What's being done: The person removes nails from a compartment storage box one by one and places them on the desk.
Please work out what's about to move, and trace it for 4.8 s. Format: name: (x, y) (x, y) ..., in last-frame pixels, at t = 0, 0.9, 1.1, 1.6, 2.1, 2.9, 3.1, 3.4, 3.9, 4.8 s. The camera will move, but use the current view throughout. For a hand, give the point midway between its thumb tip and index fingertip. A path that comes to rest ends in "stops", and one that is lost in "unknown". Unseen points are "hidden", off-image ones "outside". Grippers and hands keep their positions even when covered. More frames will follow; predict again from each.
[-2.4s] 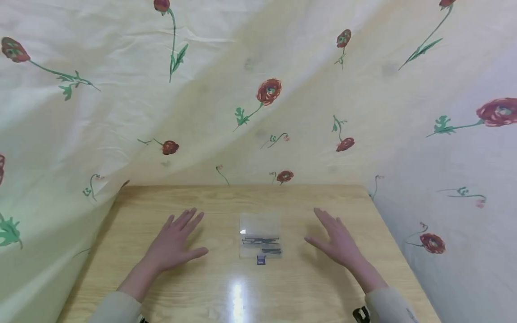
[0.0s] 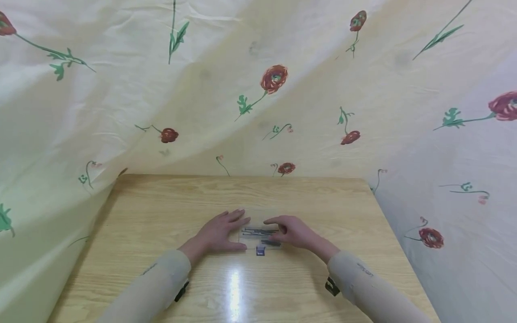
dark metal nail: hidden hidden hidden hidden hidden hidden hidden (263, 230) (278, 211) (299, 205)
right hand: (275, 232) (272, 233) (269, 233) (269, 232) (267, 233) (266, 234) (267, 235) (266, 234) (282, 214) (304, 207)

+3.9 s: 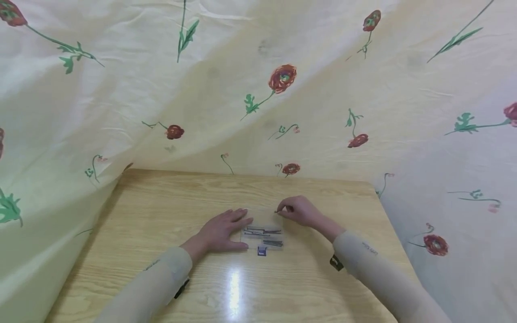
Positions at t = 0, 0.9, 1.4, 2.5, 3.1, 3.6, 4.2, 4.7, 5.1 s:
dark metal nail: (282, 212) (303, 206) stops
dark metal nail: hidden hidden hidden hidden hidden hidden (270, 234) (282, 215) (303, 213)
right hand: (286, 214) (308, 208) (308, 208) (278, 231) (278, 234) (279, 234) (277, 235) (289, 219) (309, 215)

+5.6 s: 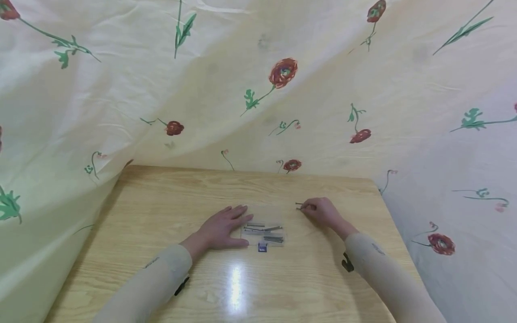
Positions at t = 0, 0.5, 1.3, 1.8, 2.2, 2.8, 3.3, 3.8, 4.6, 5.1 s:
dark metal nail: hidden hidden hidden hidden hidden hidden (270, 229) (272, 221) (304, 213) (302, 211)
right hand: (310, 211) (310, 210) (291, 212) (279, 224) (279, 229) (279, 230) (279, 230) (282, 222) (315, 213) (312, 212)

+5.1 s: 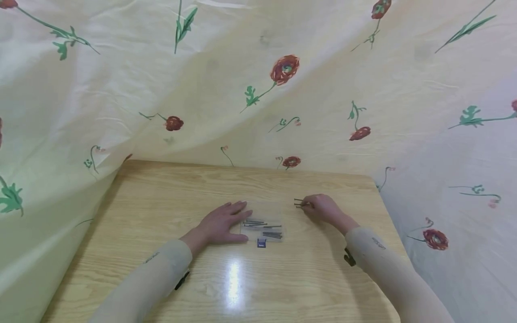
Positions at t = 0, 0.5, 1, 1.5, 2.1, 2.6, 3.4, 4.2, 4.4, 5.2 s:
dark metal nail: hidden hidden hidden hidden hidden hidden hidden hidden (273, 225) (295, 217)
right hand: (311, 207) (310, 206) (310, 207) (312, 202) (282, 211) (277, 224) (279, 227) (279, 228) (278, 226) (303, 216)

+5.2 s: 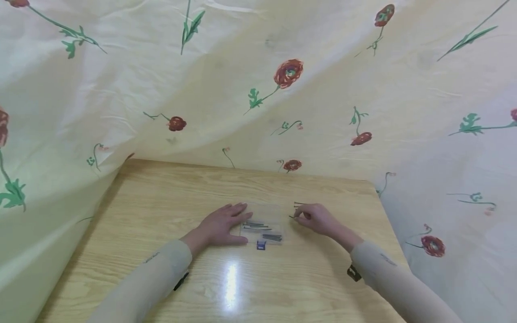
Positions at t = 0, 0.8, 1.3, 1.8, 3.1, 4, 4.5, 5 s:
dark metal nail: hidden hidden hidden hidden hidden (259, 226) (263, 222) (303, 215)
right hand: (303, 219) (312, 217) (311, 214) (286, 220) (268, 228) (266, 229) (270, 223) (310, 214)

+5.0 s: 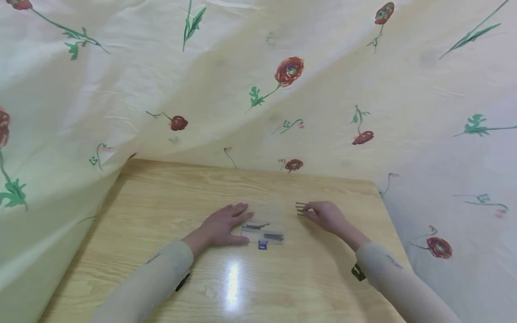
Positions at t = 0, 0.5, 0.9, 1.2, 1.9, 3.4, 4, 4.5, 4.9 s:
right hand: (311, 214) (314, 222) (312, 221) (311, 223) (312, 218) (284, 227) (272, 228) (270, 228) (266, 227)

